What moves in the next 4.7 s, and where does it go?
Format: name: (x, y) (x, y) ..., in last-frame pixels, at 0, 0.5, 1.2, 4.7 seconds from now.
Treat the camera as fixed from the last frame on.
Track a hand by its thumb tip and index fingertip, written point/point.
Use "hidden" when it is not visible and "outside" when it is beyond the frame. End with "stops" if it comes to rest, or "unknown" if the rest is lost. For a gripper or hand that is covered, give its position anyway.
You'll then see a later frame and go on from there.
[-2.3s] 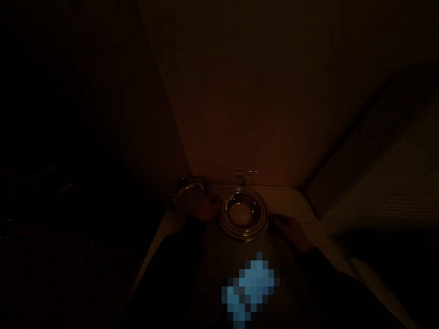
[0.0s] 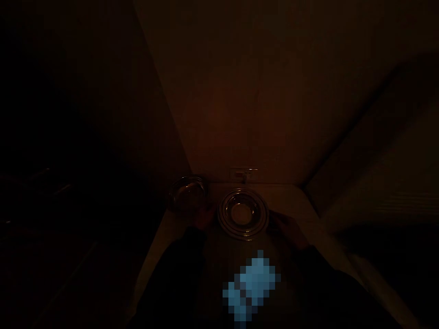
stack of nested steel plates: (243, 214) (246, 213) (250, 214) (284, 197)
left hand: (216, 204)/(220, 208) (222, 206)/(223, 206) (226, 207)/(226, 206) (260, 201)/(257, 200)
right hand: (267, 214)/(261, 213) (273, 213)/(266, 214) (274, 204)/(273, 205) (313, 204)/(306, 203)

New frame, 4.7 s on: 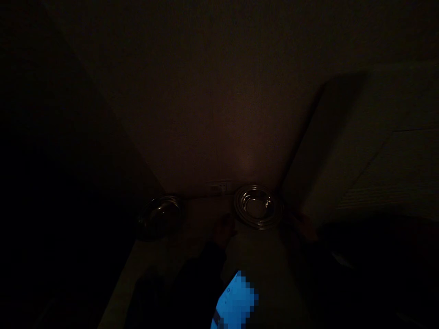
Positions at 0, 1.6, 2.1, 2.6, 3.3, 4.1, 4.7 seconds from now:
smartphone with lit screen: (233, 306) (230, 305) (230, 305) (227, 313) (226, 319) (225, 321) (225, 325)
left hand: (235, 215)/(233, 214) outside/(208, 321) outside (205, 320)/(205, 306) (204, 313)/(211, 305) (203, 320)/(211, 305) (205, 319)/(211, 306)

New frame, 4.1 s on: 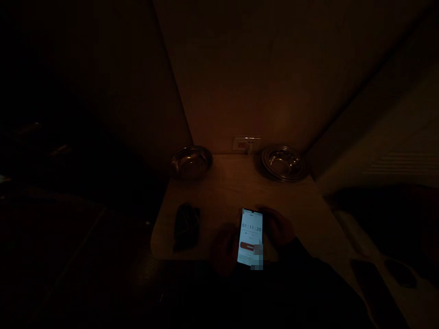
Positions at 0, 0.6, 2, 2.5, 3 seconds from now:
left hand: (235, 235)/(239, 229) (238, 233)/(240, 229) (178, 176)/(178, 177) (180, 175)/(181, 176) (180, 171)/(182, 173)
right hand: (268, 218)/(259, 210) (270, 221)/(263, 213) (210, 177)/(206, 176) (195, 176)/(192, 177) (195, 176)/(189, 176)

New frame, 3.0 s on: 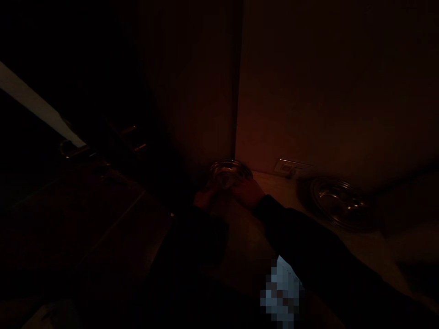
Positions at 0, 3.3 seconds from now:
single deep steel plate: (230, 175) (251, 191)
left hand: (220, 182)/(220, 183) (236, 198)/(226, 183)
right hand: (234, 190)/(227, 188) (295, 213)/(290, 202)

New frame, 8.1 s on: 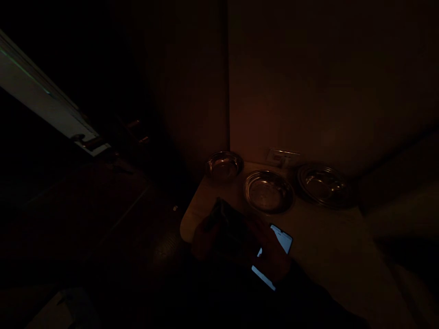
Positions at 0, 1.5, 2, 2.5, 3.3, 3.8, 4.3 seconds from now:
dark cloth: (231, 232) (246, 227) (249, 233) (247, 230) (255, 215) (242, 223) (254, 223)
left hand: (223, 220)/(221, 217) (232, 234)/(222, 203) (239, 227)/(239, 210) (244, 215)/(245, 216) (228, 206)/(231, 203) (240, 213)/(238, 203) (238, 213)/(231, 200)
right hand: (246, 245)/(243, 220) (259, 213)/(253, 210) unknown

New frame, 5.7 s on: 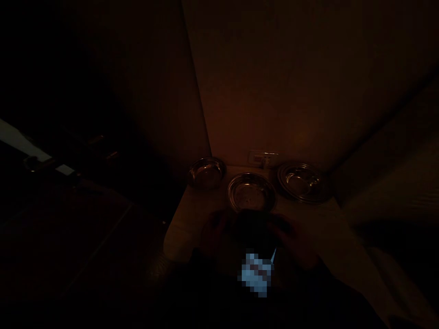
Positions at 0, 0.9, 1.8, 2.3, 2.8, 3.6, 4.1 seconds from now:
single deep steel plate: (251, 194) (252, 201) (251, 204) stops
dark cloth: (250, 230) (294, 191) (245, 209) (245, 207) (244, 208) (243, 212) (248, 203)
left hand: (229, 212)/(227, 213) (232, 208)/(228, 202) (228, 202)/(231, 199) (228, 195)/(232, 192) (227, 198)/(231, 194) stops
right hand: (266, 222)/(263, 217) (302, 199)/(298, 185) (247, 223)/(241, 211) (243, 219)/(240, 209) (239, 218)/(235, 206) (241, 219)/(236, 220) (245, 202)/(243, 199)

